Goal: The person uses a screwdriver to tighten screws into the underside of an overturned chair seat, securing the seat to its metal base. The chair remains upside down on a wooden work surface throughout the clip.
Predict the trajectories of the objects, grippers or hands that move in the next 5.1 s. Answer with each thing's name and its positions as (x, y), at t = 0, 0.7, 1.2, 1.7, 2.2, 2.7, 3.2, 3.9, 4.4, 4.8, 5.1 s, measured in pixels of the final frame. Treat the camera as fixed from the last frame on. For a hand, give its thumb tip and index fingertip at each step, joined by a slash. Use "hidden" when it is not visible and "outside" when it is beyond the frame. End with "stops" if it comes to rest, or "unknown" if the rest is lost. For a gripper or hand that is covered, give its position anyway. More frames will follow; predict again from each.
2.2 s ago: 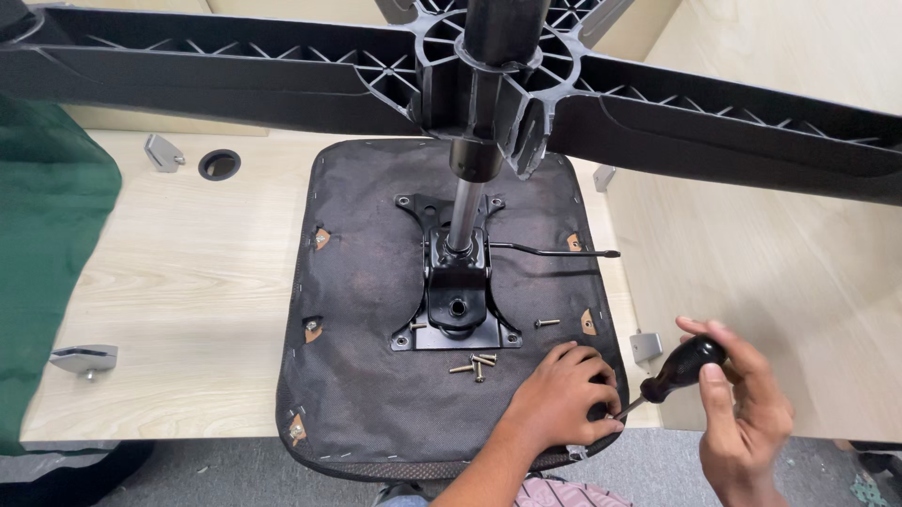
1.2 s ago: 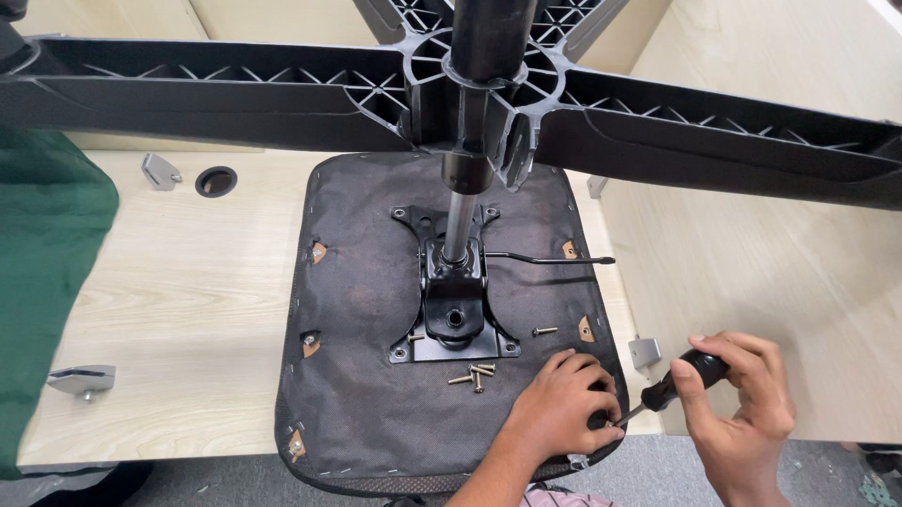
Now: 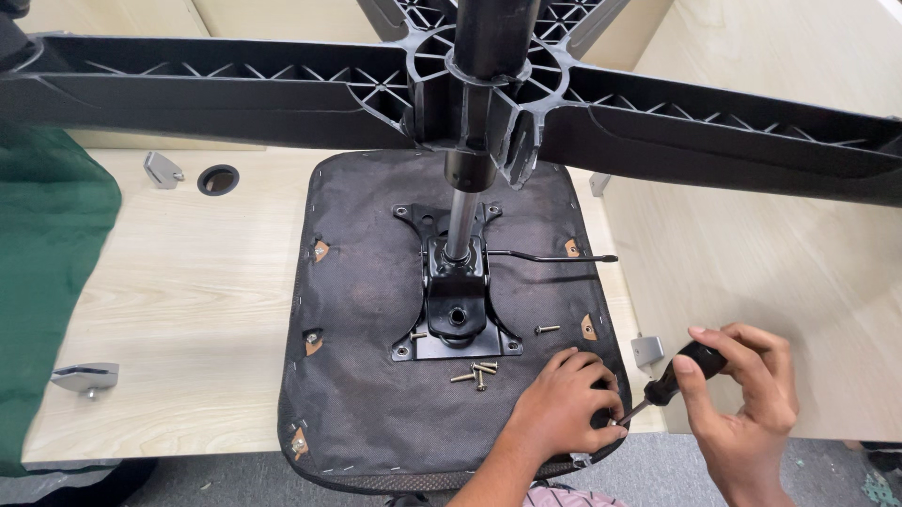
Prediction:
right hand: (684, 355)/(697, 327) (710, 361)/(703, 326) (685, 354)/(700, 331) (683, 353)/(708, 331) (683, 351)/(700, 322) (694, 351)/(709, 325) (691, 359)/(707, 319) (686, 365)/(711, 336) (707, 362)/(719, 329) (700, 359)/(707, 329) (688, 363)/(709, 335)

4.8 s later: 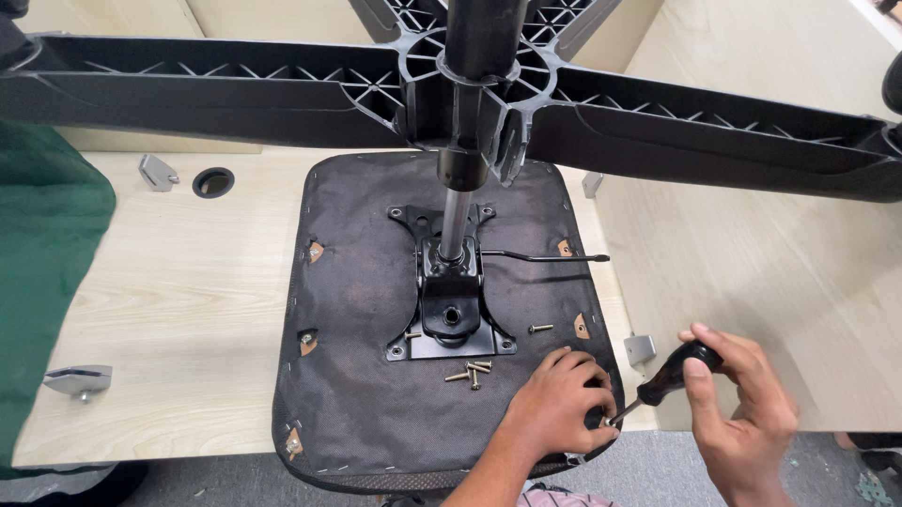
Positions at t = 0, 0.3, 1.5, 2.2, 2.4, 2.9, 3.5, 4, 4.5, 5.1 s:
black-handled screwdriver: (664, 382) (668, 383) (668, 385) (672, 388) (678, 394) (694, 385) (636, 354) (616, 350) stops
left hand: (609, 436)/(602, 420) (611, 438)/(603, 420) (608, 437)/(602, 419) (612, 436)/(607, 418) (614, 435)/(613, 419) (615, 436)/(607, 422) (614, 435)/(605, 420) (614, 434)/(612, 425) (624, 439)/(634, 423) (611, 435)/(630, 415)
right hand: (690, 355)/(697, 325) (679, 360)/(699, 332) (687, 369)/(708, 347) (690, 366)/(712, 340) (711, 379)/(721, 355) (750, 347)/(743, 339) (609, 280)/(590, 286) (587, 277)/(566, 286) stops

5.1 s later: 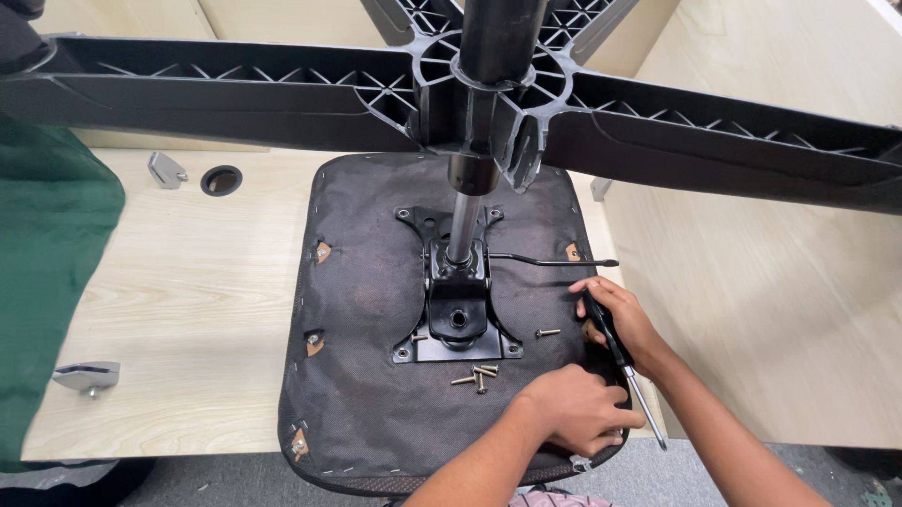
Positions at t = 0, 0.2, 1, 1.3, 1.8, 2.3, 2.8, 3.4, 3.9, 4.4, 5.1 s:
black-handled screwdriver: (620, 353) (621, 357) (673, 405) (684, 414) (685, 408) (686, 411) (685, 411) (688, 416) (684, 412) (685, 407) (687, 396)
left hand: (616, 443)/(635, 424) (624, 443)/(630, 425) (623, 442)/(617, 427) (623, 438)/(619, 427) (625, 442)/(615, 425) (626, 440)/(614, 424) (624, 440)/(617, 425) (628, 447)/(611, 423) (614, 440)/(621, 426) stops
right hand: (593, 283)/(573, 294) (589, 285)/(570, 294) (708, 369)/(707, 356) (725, 382)/(731, 378) (717, 386)/(738, 380) (710, 391)/(758, 384) (716, 392)/(751, 386) (721, 403)/(734, 380) (717, 406)/(734, 386) (736, 406)/(741, 376) (730, 380)/(738, 353)

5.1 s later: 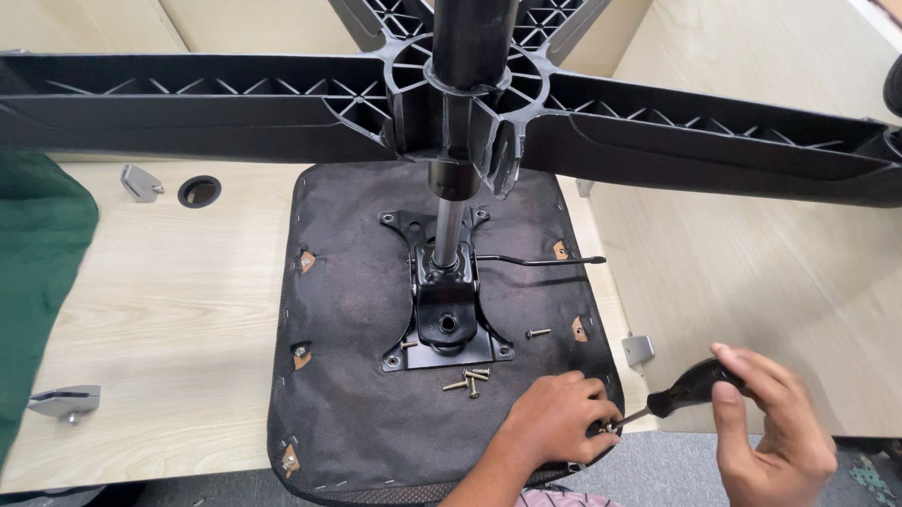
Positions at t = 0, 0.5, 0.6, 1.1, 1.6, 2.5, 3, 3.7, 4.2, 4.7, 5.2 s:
right hand: (719, 378)/(726, 351) (722, 388)/(732, 355) (705, 390)/(719, 356) (687, 379)/(710, 353) (705, 376)/(716, 348) (712, 383)/(713, 354) (692, 373)/(714, 350) (697, 384)/(709, 354) (686, 374)/(707, 346) (701, 380)/(719, 342) (691, 379)/(711, 349)

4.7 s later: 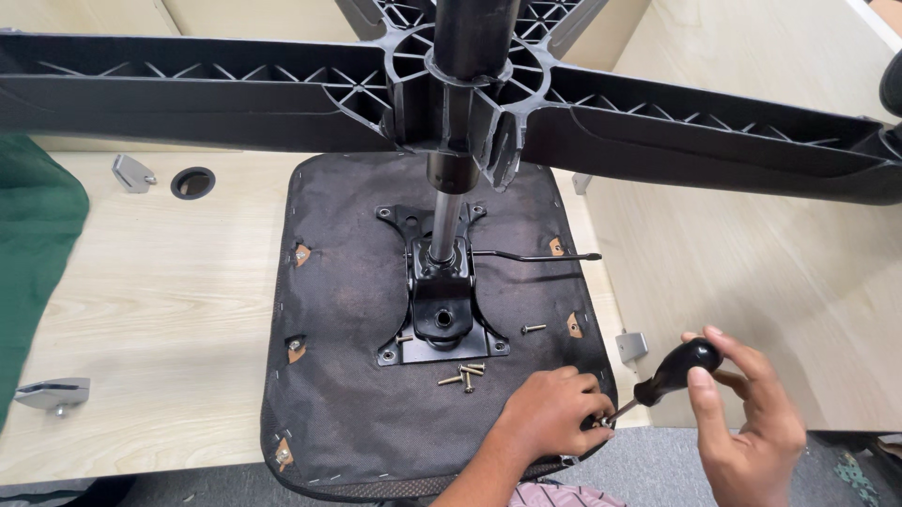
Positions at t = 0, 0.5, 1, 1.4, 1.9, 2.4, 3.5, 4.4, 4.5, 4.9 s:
right hand: (696, 374)/(714, 336) (686, 373)/(706, 343) (680, 362)/(702, 338) (679, 366)/(700, 336) (691, 363)/(706, 339) (707, 378)/(711, 351) (684, 364)/(697, 338) (705, 380)/(722, 345) (717, 385)/(712, 362) (705, 381)/(710, 354)

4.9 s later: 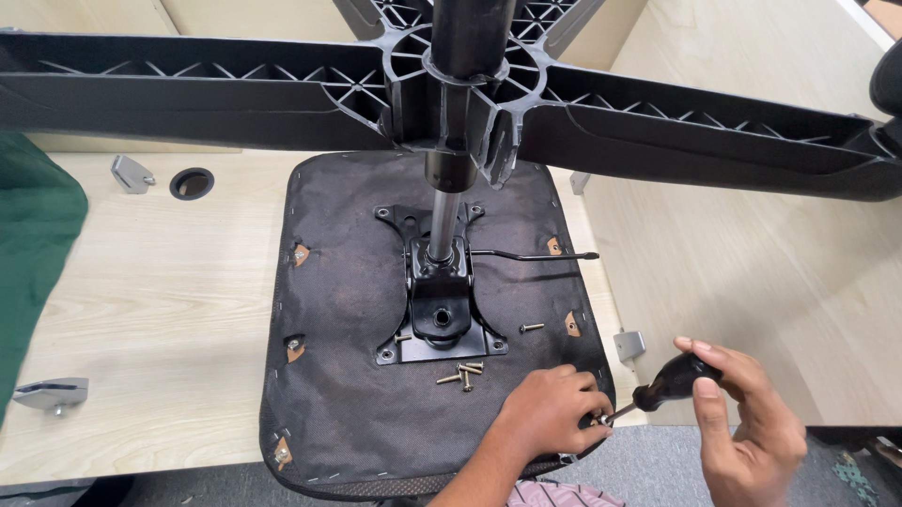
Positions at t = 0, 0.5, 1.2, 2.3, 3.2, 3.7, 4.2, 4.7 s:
black-handled screwdriver: (662, 389) (665, 387) (689, 366) (633, 321) (561, 305) (388, 260) (354, 241) (342, 233)
brass-colored screw: (600, 421) (601, 421) (605, 419) (553, 369) (475, 370) stops
left hand: (606, 437)/(601, 418) (604, 438)/(603, 417) (613, 436)/(605, 419) (565, 381)/(557, 360) (487, 347)/(484, 330) (333, 283)/(321, 271) (320, 273)/(309, 263) (320, 276)/(306, 265)
right hand: (699, 377)/(704, 350) (710, 376)/(707, 348) (740, 341)/(748, 326) (664, 315)/(690, 279) (572, 309)/(601, 266) (407, 277)/(422, 234) (363, 248)/(371, 217) (351, 236)/(355, 209)

